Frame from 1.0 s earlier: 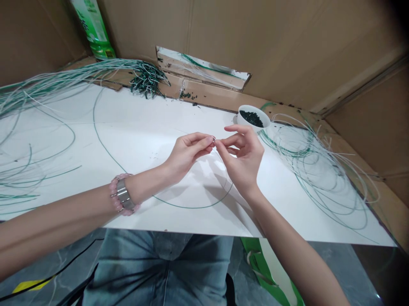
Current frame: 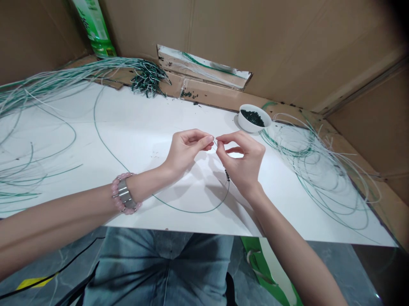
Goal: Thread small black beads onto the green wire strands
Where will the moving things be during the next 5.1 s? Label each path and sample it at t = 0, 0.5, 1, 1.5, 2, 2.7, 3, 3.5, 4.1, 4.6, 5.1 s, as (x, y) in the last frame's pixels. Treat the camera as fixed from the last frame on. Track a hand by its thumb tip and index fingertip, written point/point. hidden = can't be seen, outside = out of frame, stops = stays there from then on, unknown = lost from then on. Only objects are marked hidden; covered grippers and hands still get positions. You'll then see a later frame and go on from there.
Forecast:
green and white wire strand: (155, 197) (155, 195) (154, 193) (154, 193) (155, 193) (161, 166) (140, 160) (138, 163) (157, 188) stops
bunch of small black beads: (228, 176) (225, 166) (227, 164) (226, 167) (233, 162) (258, 155) (254, 158) (245, 156) (233, 153) stops
left hand: (216, 138)/(214, 142) (215, 137)/(214, 140) (216, 137)/(216, 141) (214, 138)/(213, 143) (219, 130)/(217, 133) (233, 137)/(232, 141) (234, 139)/(233, 142) (232, 130)/(231, 135) (218, 136)/(218, 141) stops
right hand: (222, 143)/(216, 143) (219, 142)/(213, 142) (218, 140)/(220, 136) (213, 144)/(215, 147) (221, 135)/(223, 139) (262, 117)/(257, 122) (257, 119)/(253, 123) (243, 125)/(240, 128) (220, 142)/(223, 145) stops

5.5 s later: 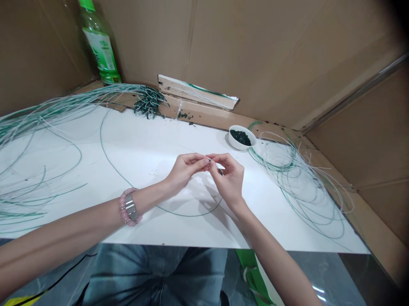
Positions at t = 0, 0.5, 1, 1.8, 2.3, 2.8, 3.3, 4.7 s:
green and white wire strand: (157, 206) (157, 206) (157, 207) (145, 205) (67, 216) hidden hidden hidden

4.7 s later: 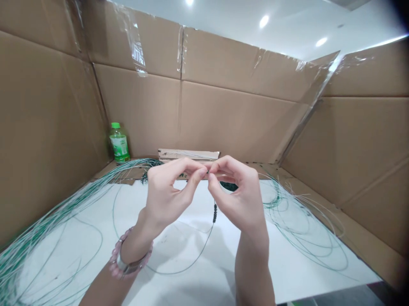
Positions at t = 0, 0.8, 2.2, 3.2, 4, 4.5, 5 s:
green and white wire strand: (158, 273) (171, 258) (251, 222) (211, 247) (212, 240) (210, 240) (206, 237)
bunch of small black beads: (215, 213) (227, 203) (278, 184) (251, 236) (254, 227) (254, 224) (250, 214)
right hand: (210, 177)/(210, 179) (224, 180)/(218, 182) (287, 153)/(275, 155) (227, 181)/(236, 191) (229, 179)/(233, 186) (228, 181)/(232, 185) (228, 177)/(227, 180)

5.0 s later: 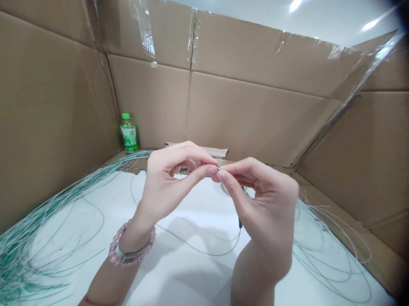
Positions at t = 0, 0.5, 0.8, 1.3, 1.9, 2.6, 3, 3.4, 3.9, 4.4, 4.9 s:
bunch of small black beads: (240, 223) (241, 227) (239, 226) (236, 224) (234, 216) (227, 210) (229, 195) (225, 192) (217, 186) (225, 167) (223, 164)
left hand: (216, 169)/(218, 167) (213, 164)/(214, 171) (218, 166)/(216, 172) (218, 169)/(216, 173) (213, 169)/(220, 174) (205, 161)/(204, 170) (200, 154)/(198, 163) (199, 151)/(196, 163) (189, 143)/(187, 153) (207, 149)/(206, 158) (226, 158)/(221, 167)
right hand: (220, 175)/(218, 179) (223, 172)/(222, 170) (230, 173)/(222, 176) (231, 174)/(221, 179) (221, 173)/(215, 174) (215, 176)/(211, 181) (216, 172)/(213, 176) (223, 165)/(213, 167) (210, 169)/(203, 163) (229, 140)/(219, 140) (232, 137)/(223, 140)

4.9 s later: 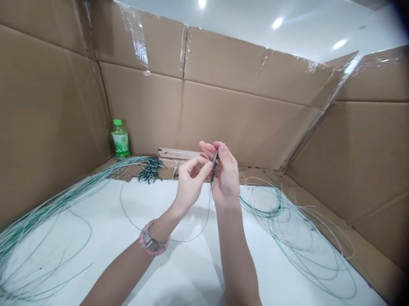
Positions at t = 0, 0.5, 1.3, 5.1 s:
green and white wire strand: (176, 241) (176, 244) (168, 245) (101, 77)
bunch of small black beads: (214, 169) (222, 169) (231, 172) (142, 291)
left hand: (216, 164)/(212, 173) (221, 168)/(220, 180) (223, 206)/(209, 220) unknown
right hand: (221, 144)/(213, 147) (232, 143)/(227, 148) (249, 143)/(246, 155) (132, 242)/(137, 258)

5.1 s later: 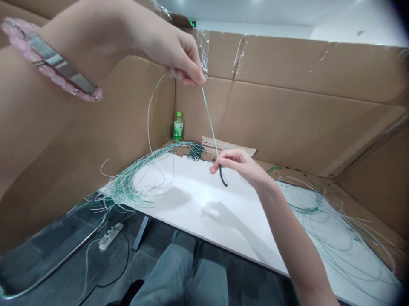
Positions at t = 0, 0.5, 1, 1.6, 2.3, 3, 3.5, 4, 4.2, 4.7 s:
green and white wire strand: (202, 87) (183, 118) (174, 134) (159, 152) hidden hidden hidden hidden hidden hidden
bunch of small black beads: (222, 175) hidden hidden (199, 150) hidden hidden hidden hidden hidden hidden
thin green wire strand: hidden hidden hidden hidden hidden hidden hidden (334, 252) (335, 253) (327, 240)

